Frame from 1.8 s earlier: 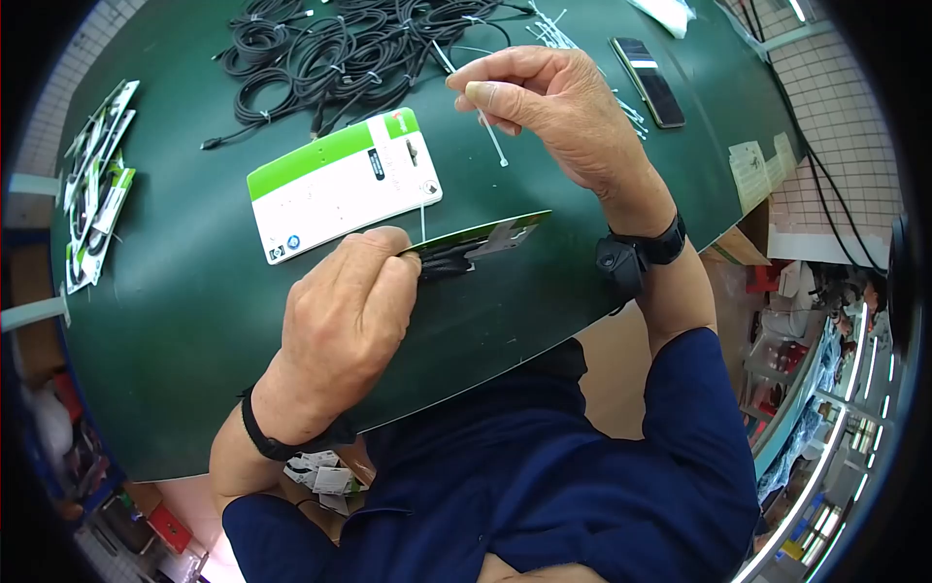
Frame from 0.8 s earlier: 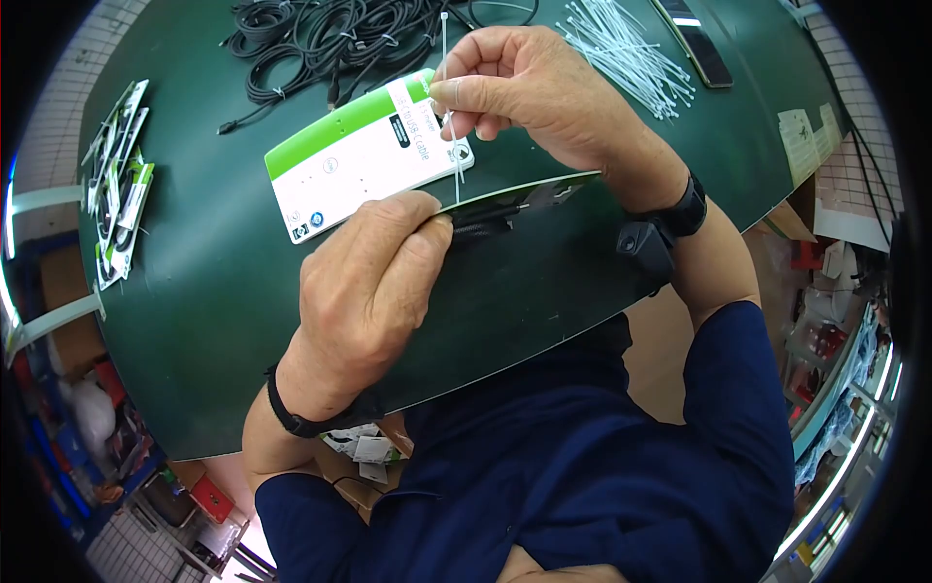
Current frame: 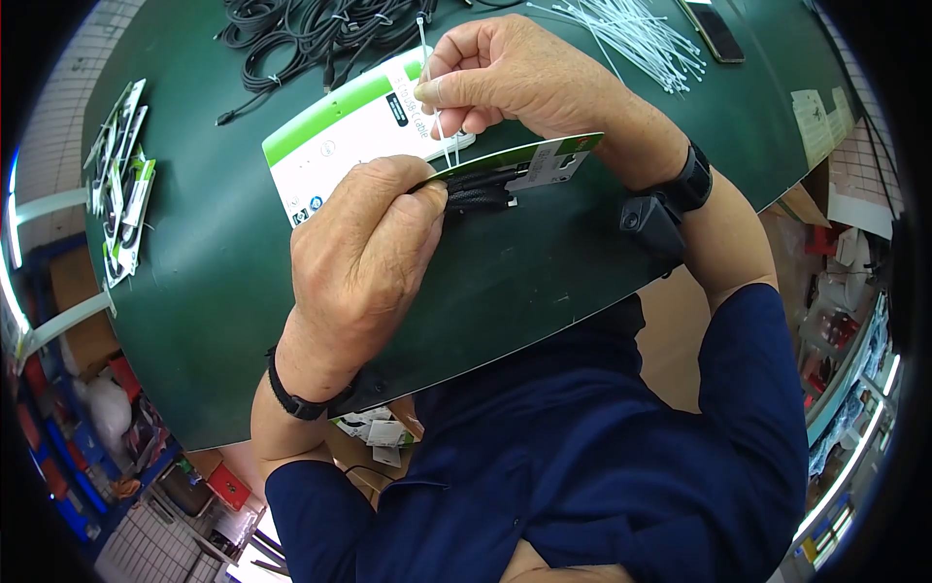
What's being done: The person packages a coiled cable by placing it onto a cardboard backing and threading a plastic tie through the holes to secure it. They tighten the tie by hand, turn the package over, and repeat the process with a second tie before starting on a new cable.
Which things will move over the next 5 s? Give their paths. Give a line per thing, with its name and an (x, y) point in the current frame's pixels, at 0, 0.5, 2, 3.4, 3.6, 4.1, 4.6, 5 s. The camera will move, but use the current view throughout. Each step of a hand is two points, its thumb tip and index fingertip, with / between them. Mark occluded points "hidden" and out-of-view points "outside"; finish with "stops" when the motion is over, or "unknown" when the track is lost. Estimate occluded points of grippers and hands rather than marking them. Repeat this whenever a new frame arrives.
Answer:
green and white cardboard backing card: (495, 173) (495, 175) (501, 179) (452, 214) (462, 208) stops
coiled black USB cable: (473, 194) (473, 195) (482, 203) (441, 215) (449, 209) stops
white plastic zip tie: (433, 95) (433, 109) (463, 229) (406, 141) (397, 145) (371, 168) (374, 159) (355, 152)
left hand: (429, 205)/(433, 195) (430, 206)/(433, 197) (431, 201)/(425, 205) (399, 200)/(388, 186) (398, 193)/(396, 176) (410, 203)/(412, 174) (415, 204)/(414, 186) (409, 203)/(413, 176)
right hand: (423, 94)/(432, 98) (423, 108)/(428, 109) (443, 164)/(433, 158) (413, 160)/(397, 137) (384, 124)/(385, 118) (383, 158)/(401, 154) (374, 147)/(399, 150) (370, 175)/(376, 158)

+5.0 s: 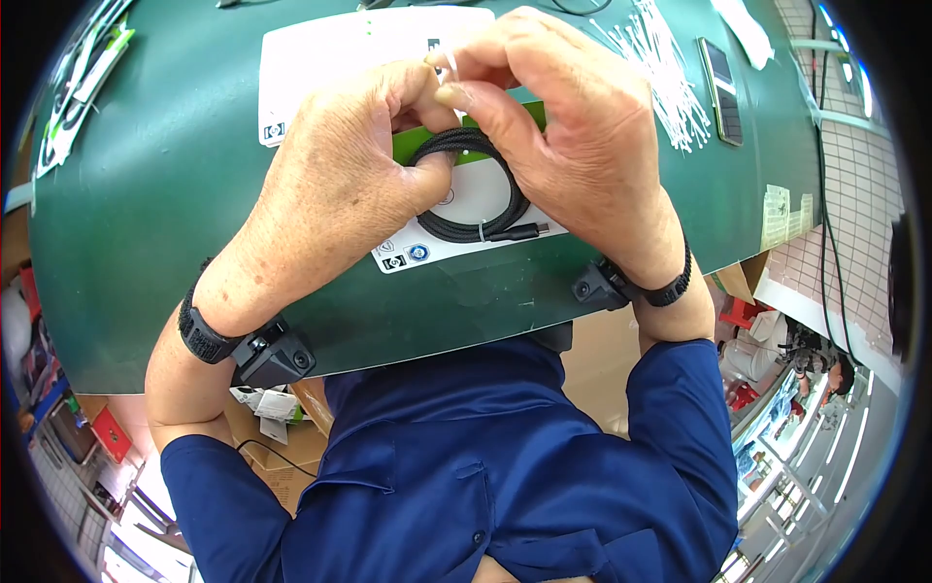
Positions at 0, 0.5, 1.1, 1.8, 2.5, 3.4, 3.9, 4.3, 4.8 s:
green and white cardboard backing card: (479, 187) (470, 184) (470, 168) (458, 168) (464, 183) (510, 149) (517, 198) (522, 201) (524, 212)
coiled black USB cable: (469, 185) (459, 183) (459, 169) (450, 170) (451, 183) (472, 161) (478, 209) (489, 213) (521, 230)
white plastic zip tie: (450, 63) (488, 178) (485, 122) (478, 118) (465, 144) (441, 108) (477, 164) (480, 159) (489, 169)
left hand: (422, 155)/(442, 127) (437, 154)/(459, 119) (415, 142)/(452, 108) (408, 143)/(443, 110) (409, 156)/(451, 124) (402, 124)/(452, 73) (424, 172)/(523, 108) (465, 225)/(527, 167) (475, 218)/(504, 201)
right hand: (452, 96)/(472, 81) (487, 173)/(456, 151) (492, 170)/(489, 145) (481, 159)/(516, 152) (503, 196)/(478, 178) (546, 142)/(483, 79) (499, 92)/(532, 84) (498, 112)/(507, 105) (496, 127)/(509, 126)

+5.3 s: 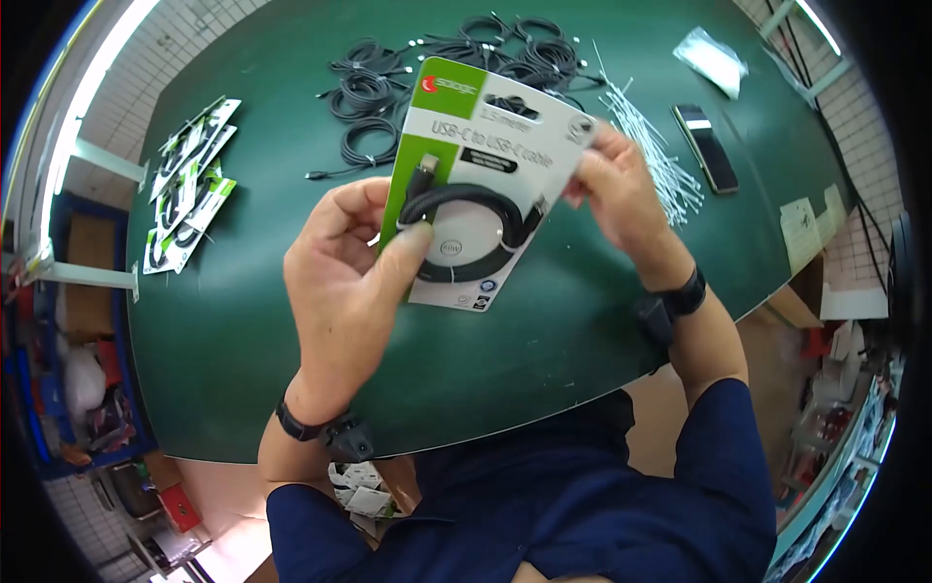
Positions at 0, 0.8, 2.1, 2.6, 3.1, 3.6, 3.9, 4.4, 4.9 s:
green and white cardboard backing card: (473, 195) (479, 206) (482, 199) (484, 202) (488, 206) (493, 229) (520, 243) (478, 150) (427, 173)
coiled black USB cable: (460, 233) (476, 239) (486, 219) (491, 222) (491, 227) (484, 249) (495, 259) (474, 152) (436, 181)
white plastic zip tie: (403, 226) (425, 225) hidden hidden hidden hidden (478, 226) (501, 112) (480, 153)
left hand: (426, 227)/(405, 188) (452, 226)/(447, 198) (459, 200)/(475, 161) (467, 198)/(478, 164) (468, 203)/(484, 173) (481, 219)/(466, 142) (487, 258)/(484, 157) (411, 182)/(383, 146) (383, 182)/(390, 151)
right hand: (558, 157)/(536, 152) (502, 235)/(483, 203) (499, 205)/(489, 182) (515, 175)/(491, 173) (509, 168)/(484, 171) (549, 129)/(548, 98) (546, 233)/(534, 192) (553, 157)/(568, 142) (501, 221)/(518, 208)

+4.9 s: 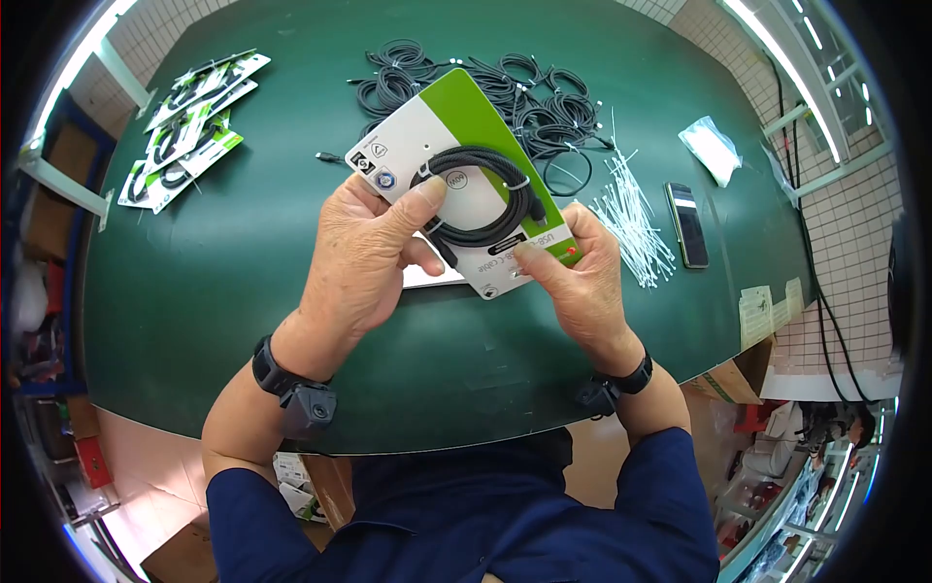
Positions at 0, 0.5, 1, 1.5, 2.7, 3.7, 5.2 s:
green and white cardboard backing card: (466, 187) (460, 190) (457, 189) (430, 186) (458, 204) (468, 227) (477, 280)
coiled black USB cable: (472, 197) (459, 200) (460, 201) (465, 182) hidden hidden (482, 279)
white plastic zip tie: (518, 184) (509, 199) (514, 199) (485, 119) (400, 142) hidden hidden
white plastic zip tie: hidden hidden (602, 243) (610, 232) (562, 301) (552, 315) (470, 209)
left hand: (435, 182)/(441, 156) (416, 177)/(419, 149) (424, 192)/(422, 162) (434, 206)/(434, 156) (468, 236)/(453, 229) (485, 267)/(477, 261) (446, 200)/(456, 193)
right hand: (514, 248)/(531, 240) (611, 246)/(616, 238) (605, 254)/(616, 255) (610, 232)/(605, 227) (541, 313)/(559, 301) (526, 295)/(534, 288) (526, 259)/(527, 244)

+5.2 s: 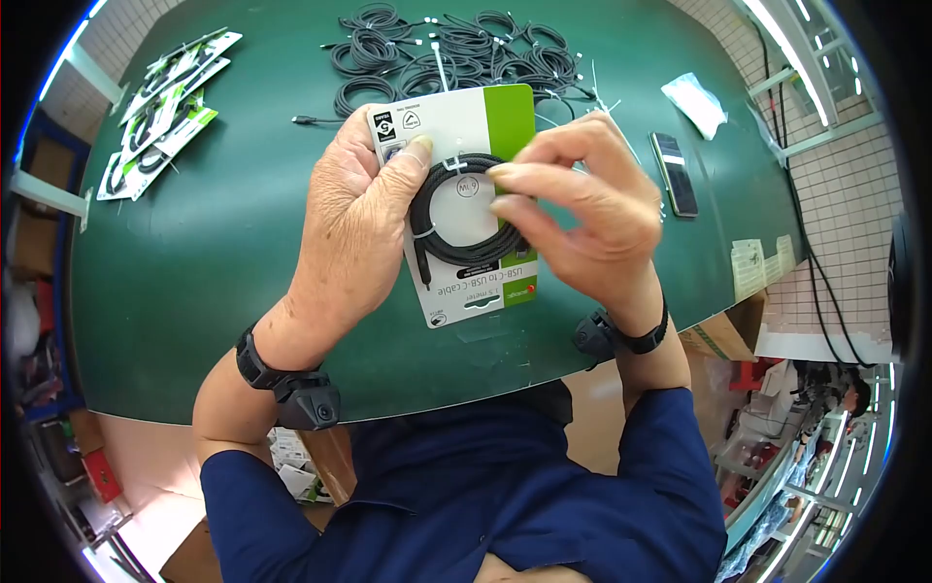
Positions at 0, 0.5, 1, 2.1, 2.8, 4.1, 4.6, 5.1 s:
green and white cardboard backing card: (463, 211) (476, 209) (472, 192) (467, 192) (468, 192) (486, 229) stops
coiled black USB cable: (467, 210) (487, 213) (483, 199) (476, 194) (476, 198) (490, 232) (486, 224) (485, 225)
white plastic zip tie: (451, 138) (479, 180) (486, 202) (482, 226) (486, 233) (508, 188) (509, 209) (509, 208)
left hand: (425, 129)/(436, 124) (454, 159)/(452, 127) (463, 168)/(456, 122) (457, 166)/(450, 124) (458, 172)/(454, 133) (483, 208)/(480, 162) (479, 201)/(476, 156) unknown
right hand: (513, 188)/(513, 165) (490, 188)/(498, 179) (488, 198)/(497, 197) (471, 282)/(498, 275) (466, 268)/(484, 244) (514, 197)/(506, 180) (511, 229)/(512, 216) (508, 225)/(512, 217)

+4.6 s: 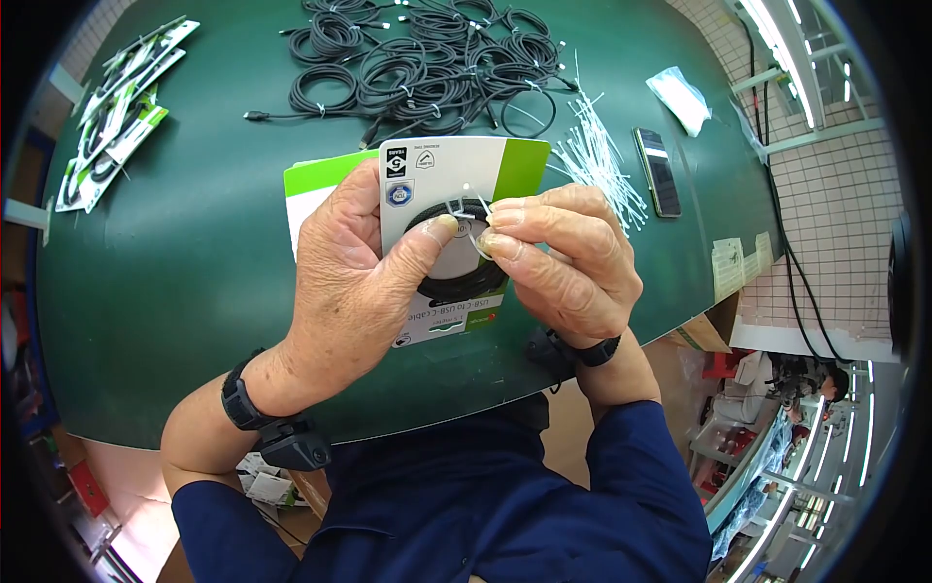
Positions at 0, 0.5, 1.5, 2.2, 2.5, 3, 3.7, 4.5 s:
green and white cardboard backing card: (454, 248) (455, 249) (455, 250) (454, 255) (453, 248) (452, 256) (492, 272) (492, 285)
coiled black USB cable: (456, 251) (456, 251) (455, 252) (460, 260) (458, 253) (459, 260) (492, 285) (488, 298)
white plastic zip tie: hidden hidden hidden (505, 267) (504, 261) (498, 268) (530, 296) (523, 311)
white plastic zip tie: (485, 233) (484, 233) (481, 236) (489, 238) (493, 226) (486, 235) (496, 268) (493, 267)
right hand: (486, 253)/(489, 247) (483, 249)/(489, 248) (481, 221)/(490, 210) (488, 219)/(495, 205) (490, 213)/(500, 200) (491, 217)/(495, 202) (505, 206)/(483, 210) (495, 192)/(491, 196)

